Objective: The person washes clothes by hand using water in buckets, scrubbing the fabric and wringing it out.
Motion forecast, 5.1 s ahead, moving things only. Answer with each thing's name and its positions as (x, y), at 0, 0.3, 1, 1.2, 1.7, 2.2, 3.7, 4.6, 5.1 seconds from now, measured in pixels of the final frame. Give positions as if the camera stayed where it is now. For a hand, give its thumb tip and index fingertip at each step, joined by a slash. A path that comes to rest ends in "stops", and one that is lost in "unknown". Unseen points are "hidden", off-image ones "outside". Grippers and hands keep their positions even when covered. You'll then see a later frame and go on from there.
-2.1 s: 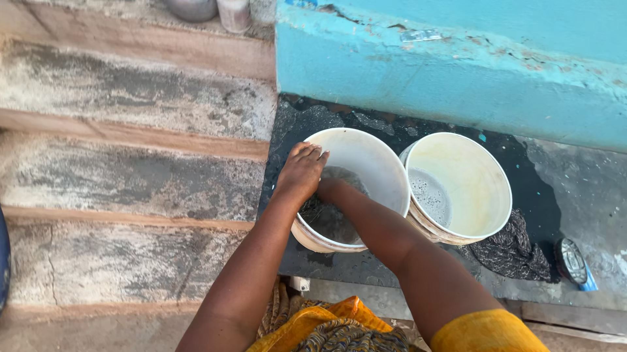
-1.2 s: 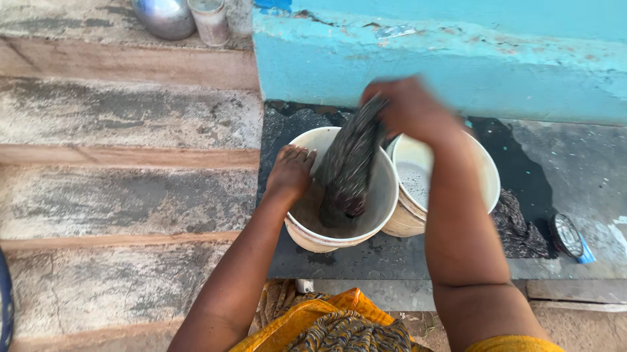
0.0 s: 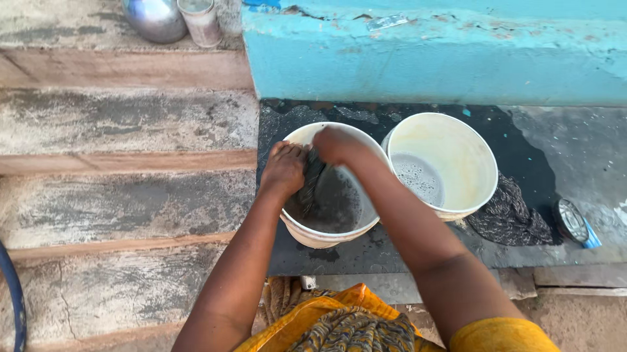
dark green patterned cloth with maroon end: (310, 181) (336, 147) (317, 186) (318, 204) (317, 190) (338, 126) (306, 191) (321, 187) (321, 185)
left hand: (298, 164)/(307, 148) (303, 169)/(310, 147) (304, 173)/(312, 153) (306, 171)/(314, 152) (305, 172)/(313, 144) (322, 176)/(308, 128) (292, 180)/(306, 139) (305, 187)/(299, 162) (310, 188)/(310, 155)
right hand: (329, 154)/(329, 154) (372, 98)/(349, 83) (322, 187)/(326, 192) (315, 194)/(319, 199) (316, 166)/(318, 170) (381, 76)/(357, 67) (310, 165)/(306, 165) (325, 166)/(314, 165) (296, 193)/(293, 180)

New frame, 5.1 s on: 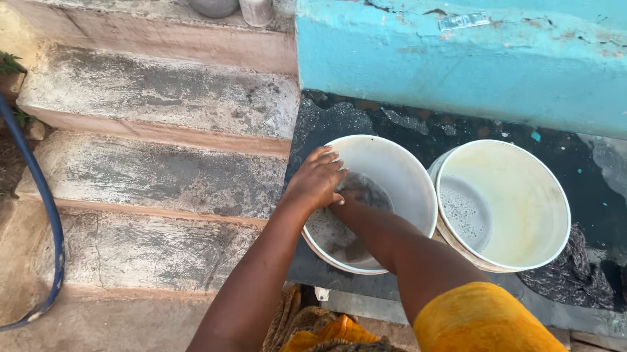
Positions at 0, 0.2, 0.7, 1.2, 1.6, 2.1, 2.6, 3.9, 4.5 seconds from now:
dark green patterned cloth with maroon end: (351, 194) (354, 191) (357, 197) (366, 178) (348, 203) (333, 212) (366, 186) (367, 191) (359, 190)
left hand: (340, 205)/(346, 168) (335, 193)/(343, 168) (326, 173)/(348, 152) (335, 198)/(339, 170) (335, 200)/(340, 170) (335, 200)/(350, 161) (358, 198)/(329, 131) (344, 213)/(338, 173) (338, 209)/(341, 189)
right hand: (323, 197)/(322, 182) (315, 187)/(315, 169) (396, 162)/(373, 152) (406, 144)/(390, 132) (344, 209)/(339, 201) (332, 198)/(326, 189) (387, 177)/(388, 142) (378, 173)/(383, 165) (353, 200)/(352, 192)

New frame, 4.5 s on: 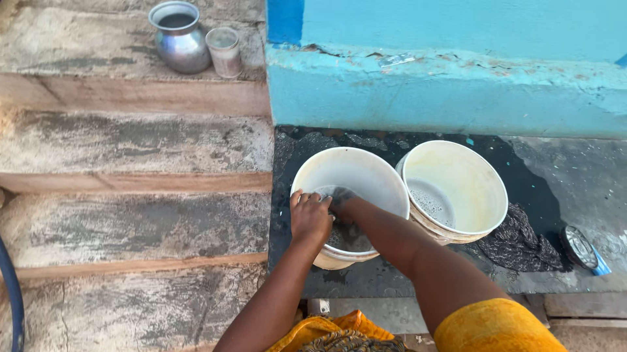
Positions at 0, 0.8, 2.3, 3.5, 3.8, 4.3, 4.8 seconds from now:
dark green patterned cloth with maroon end: (340, 207) (357, 164) (369, 189) (352, 195) (353, 195) (351, 189) (346, 178)
left hand: (329, 217)/(329, 200) (355, 205)/(311, 155) (368, 166)/(362, 138) (338, 165)/(323, 169) (338, 165)/(324, 172) (327, 158)/(323, 169) (312, 155)/(314, 161)
right hand: (337, 217)/(333, 210) (386, 144)/(383, 124) (372, 184)/(409, 157) (360, 192)/(372, 168) (360, 191)/(373, 167) (353, 188)/(367, 164) (339, 204)/(371, 163)

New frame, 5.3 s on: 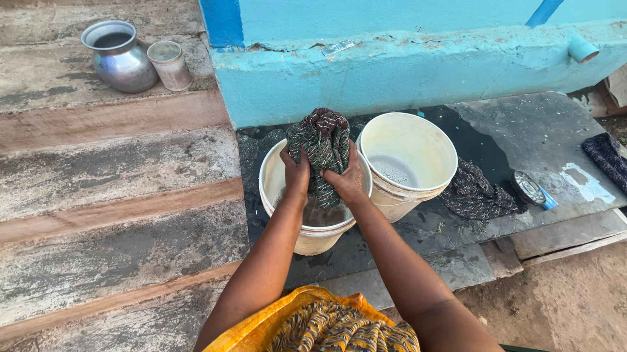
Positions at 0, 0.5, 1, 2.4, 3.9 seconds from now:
dark green patterned cloth with maroon end: (321, 153) (327, 146) (311, 144) (313, 140) (325, 182)
left hand: (304, 146)/(291, 144) (320, 156)/(297, 139) (310, 151)/(280, 132) (318, 151)/(282, 128) (331, 199)/(321, 164)
right hand: (324, 173)/(343, 136) (327, 165)/(348, 137) (311, 181)/(337, 135) (316, 182)/(337, 148) (342, 155)/(343, 160)

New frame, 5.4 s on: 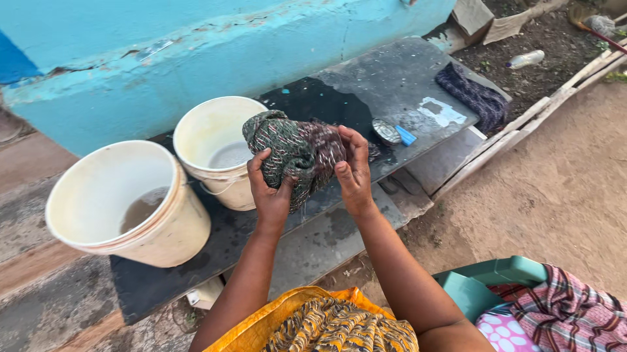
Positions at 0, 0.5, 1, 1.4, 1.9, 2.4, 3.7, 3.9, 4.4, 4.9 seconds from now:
dark green patterned cloth with maroon end: (294, 156) (350, 151) (397, 140) (398, 132) (392, 133) (410, 121) (418, 104) (407, 115) (416, 120) (439, 82)
left hand: (297, 174)/(268, 151) (344, 164)/(313, 139) (379, 171)/(363, 141) (379, 145)/(377, 129) (404, 154)/(403, 119) (416, 95)/(404, 99) (421, 91)/(417, 81) (408, 89)/(407, 81) (396, 93)/(398, 80) (436, 69)/(435, 67)
right hand: (338, 165)/(342, 128) (368, 163)/(375, 148) (417, 124)/(424, 108) (414, 112)/(422, 104) (406, 127)/(407, 125) (426, 98)/(427, 97) (415, 113)/(437, 93) (400, 131)/(410, 118) (445, 103)/(448, 96) (437, 89)/(442, 85)

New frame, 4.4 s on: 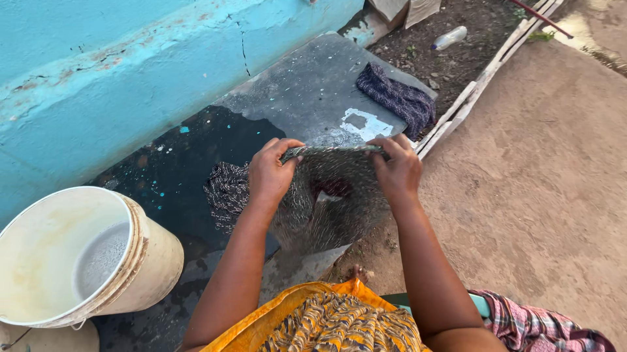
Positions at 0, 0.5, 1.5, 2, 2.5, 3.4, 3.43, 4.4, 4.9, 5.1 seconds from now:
dark green patterned cloth with maroon end: (330, 193) (354, 134) (426, 77) (409, 104) stops
left hand: (302, 158)/(300, 143) (354, 109)/(353, 106) (419, 49)/(414, 40) (349, 135)/(336, 130) (349, 153)/(339, 150) (273, 214)/(264, 208) (271, 218)/(261, 212) (249, 245)/(238, 239) (267, 245)/(258, 238) (271, 249)/(262, 242)
right hand: (368, 154)/(371, 145) (361, 132)/(366, 124) (425, 76)/(430, 53) (372, 161)/(376, 138) (367, 153)/(374, 135) (295, 219)/(289, 199) (293, 222)/(288, 202) (281, 238)/(270, 217) (295, 224)/(279, 214) (294, 222)/(284, 215)

